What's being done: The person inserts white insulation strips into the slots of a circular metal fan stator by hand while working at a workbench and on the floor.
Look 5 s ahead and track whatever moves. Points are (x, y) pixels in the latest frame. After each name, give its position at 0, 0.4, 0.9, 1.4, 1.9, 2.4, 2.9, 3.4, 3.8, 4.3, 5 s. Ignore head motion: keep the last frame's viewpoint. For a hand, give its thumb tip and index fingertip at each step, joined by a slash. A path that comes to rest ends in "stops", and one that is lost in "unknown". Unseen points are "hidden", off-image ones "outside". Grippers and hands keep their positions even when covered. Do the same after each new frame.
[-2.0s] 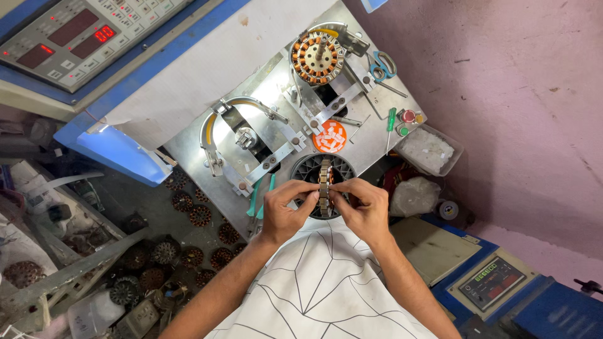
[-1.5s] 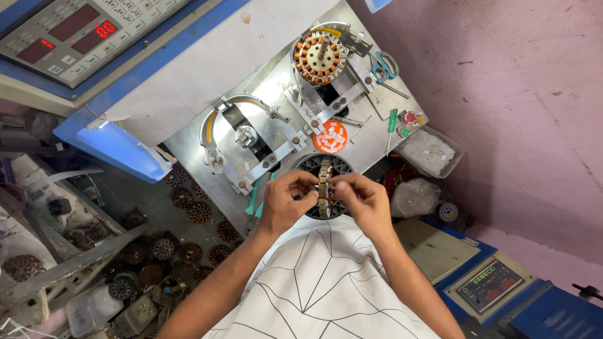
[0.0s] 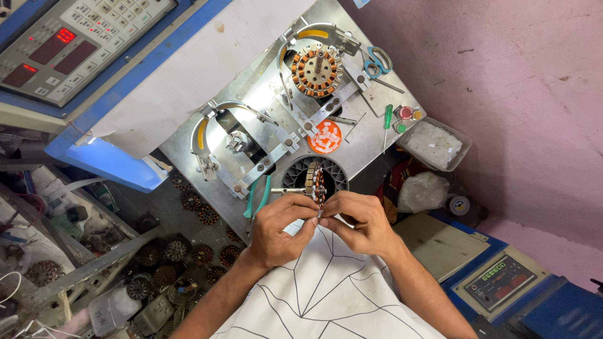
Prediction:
small white insulation strip: (319, 216) (319, 190) (317, 190) (315, 189) (314, 189) hidden hidden hidden hidden hidden hidden
small white insulation strip: hidden hidden hidden hidden hidden hidden hidden (342, 204) (317, 216) (320, 214) (322, 182)
left hand: (313, 217)/(314, 214) (317, 205)/(316, 185) (331, 215)/(311, 169) (335, 220)/(311, 167) (300, 193)/(302, 188) (303, 195)/(305, 190) (300, 196)/(298, 179) (332, 206)/(334, 197) (316, 203)/(314, 189) (315, 217)/(313, 214) (330, 228)/(315, 161)
right hand: (322, 221)/(325, 215) (325, 195)/(325, 184) (321, 196)/(319, 188) (319, 194)/(318, 186) (319, 193)/(321, 185) (318, 193)/(319, 190) (318, 192)/(316, 183) (361, 176)/(333, 182) (324, 223)/(324, 215) (323, 216)/(328, 213) (326, 186)/(326, 175)

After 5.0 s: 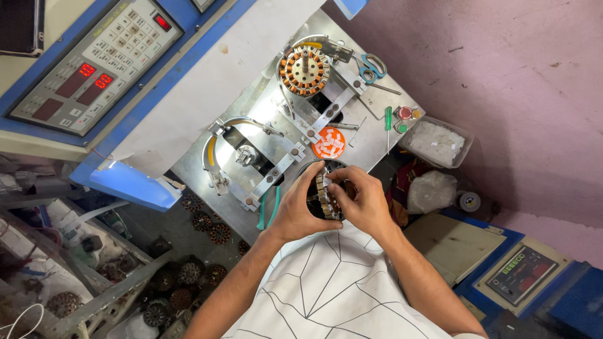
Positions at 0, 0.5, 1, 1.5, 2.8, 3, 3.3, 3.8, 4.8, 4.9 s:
small white insulation strip: hidden hidden hidden hidden (336, 201) (331, 203) (328, 203) (324, 208) hidden hidden
left hand: (339, 227)/(320, 164) (345, 220)/(323, 168) (311, 194)/(314, 187) (311, 194)/(302, 175) (330, 204)/(326, 199) (327, 202)/(323, 199) (322, 205)/(320, 200) (317, 210)/(318, 206) (341, 218)/(324, 169) (341, 217)/(324, 166)
right hand: (332, 187)/(332, 176) (331, 188)/(331, 180) (329, 192)/(329, 186) (322, 191)/(321, 185) (342, 202)/(344, 196) (337, 206)/(339, 202) (335, 207)/(337, 200) (330, 208)/(331, 201) (335, 193)/(336, 187) (335, 195)/(333, 188)

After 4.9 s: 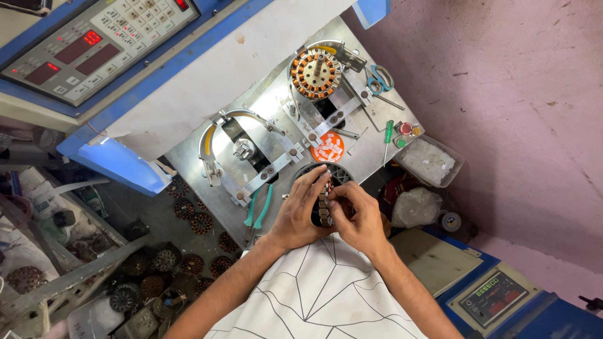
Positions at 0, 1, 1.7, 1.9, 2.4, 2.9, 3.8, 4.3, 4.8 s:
copper-wound circular metal fan stator: (324, 200) (324, 199) (339, 193) (339, 193) (339, 193) (339, 193) (329, 198) (324, 198) (323, 199)
small white insulation strip: hidden hidden hidden (350, 219) (333, 227) (328, 221) (329, 192) stops
left hand: (337, 226)/(327, 174) (312, 204)/(313, 198) (338, 227)/(343, 211) (346, 221)/(350, 209) (328, 223)/(326, 202) (328, 215)/(324, 210) (316, 202)/(311, 186) (318, 205)/(316, 191) (318, 204)/(317, 191)
right hand: (334, 203)/(332, 196) (329, 202)/(329, 196) (382, 184)/(340, 185) (375, 187)/(334, 185) (337, 228)/(338, 221) (333, 219)/(336, 211) (333, 199)/(335, 185) (331, 197)/(328, 189) (332, 195)/(333, 191)

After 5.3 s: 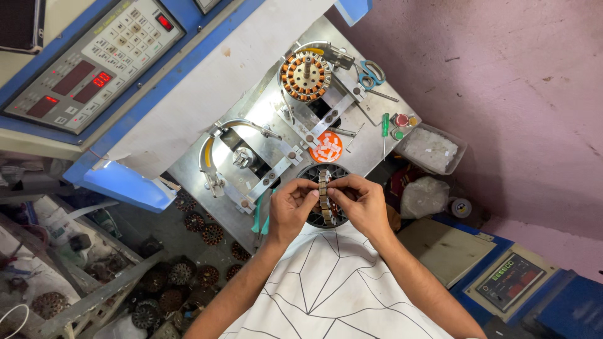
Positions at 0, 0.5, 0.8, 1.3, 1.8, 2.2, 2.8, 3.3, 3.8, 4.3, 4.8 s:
copper-wound circular metal fan stator: (325, 197) (319, 193) (329, 206) (412, 211) (383, 213) (383, 176) (383, 176) (383, 176) (383, 176) (383, 176) hidden
copper-wound circular metal fan stator: hidden hidden hidden hidden hidden hidden hidden hidden hidden (423, 206) (420, 142)
left hand: (316, 193)/(318, 187) (300, 205)/(304, 188) (307, 229)/(307, 210) (398, 227)/(400, 223) (382, 228)/(367, 233) (380, 218)/(373, 214) (367, 231)/(353, 233) (347, 217)/(336, 212) (357, 220)/(351, 213) (323, 221)/(320, 221) (307, 233)/(300, 228)
right hand: (330, 192)/(330, 186) (341, 190)/(338, 192) (319, 199)/(321, 197) (397, 241)/(395, 234) (378, 209)/(374, 213) (386, 196)/(382, 199) (393, 225)/(387, 230) (395, 229)/(387, 233) (393, 201)/(385, 211) (417, 203)/(411, 214) (426, 171)/(419, 184)

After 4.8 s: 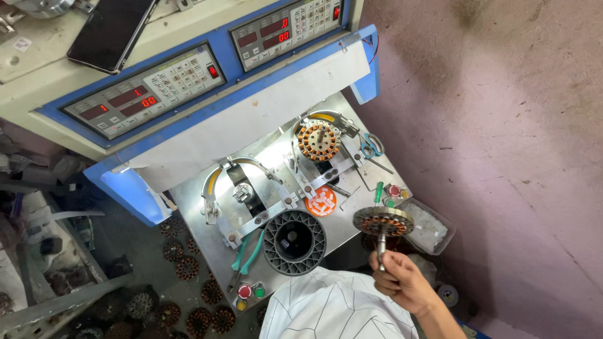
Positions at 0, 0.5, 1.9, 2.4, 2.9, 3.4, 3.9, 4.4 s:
copper-wound circular metal fan stator: (383, 221) (314, 232) (303, 245) stops
small white insulation strip: hidden hidden (322, 258) (315, 272) (310, 267) (308, 257) (306, 248) (312, 246)
left hand: (251, 304)/(246, 295) (329, 241)/(284, 206) (311, 268)/(303, 248) (310, 279)/(308, 274) (306, 273)/(303, 270) (298, 258)/(294, 247) (301, 257)/(298, 251) (296, 255)/(299, 250)
right hand: (386, 255)/(378, 268) (314, 269)/(314, 258) (328, 259)/(331, 252) (323, 277)/(323, 269) (315, 272)/(313, 258) (309, 253)/(306, 245) (309, 250)/(309, 240) (318, 251)/(318, 245)

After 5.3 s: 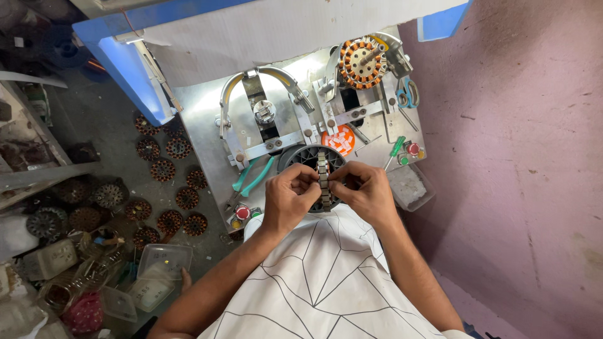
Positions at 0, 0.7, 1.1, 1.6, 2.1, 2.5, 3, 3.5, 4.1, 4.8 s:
copper-wound circular metal fan stator: (324, 180) (329, 163) (329, 163) (329, 163) (329, 163) (328, 181) stops
small white insulation strip: hidden hidden (366, 181) (375, 175) (357, 183) (336, 172) (332, 176) (328, 179) hidden hidden
left hand: (315, 184)/(316, 179) (345, 204)/(362, 189) (364, 178)/(363, 170) (371, 178)/(374, 169) (352, 190)/(358, 179) (339, 210)/(331, 152) (325, 188)/(317, 157) (320, 185)/(319, 178) stops
right hand: (333, 186)/(333, 180) (353, 199)/(357, 162) (367, 189)/(369, 181) (377, 186)/(381, 178) (357, 192)/(362, 176) (340, 177)/(341, 166) (335, 188)/(332, 178) stops

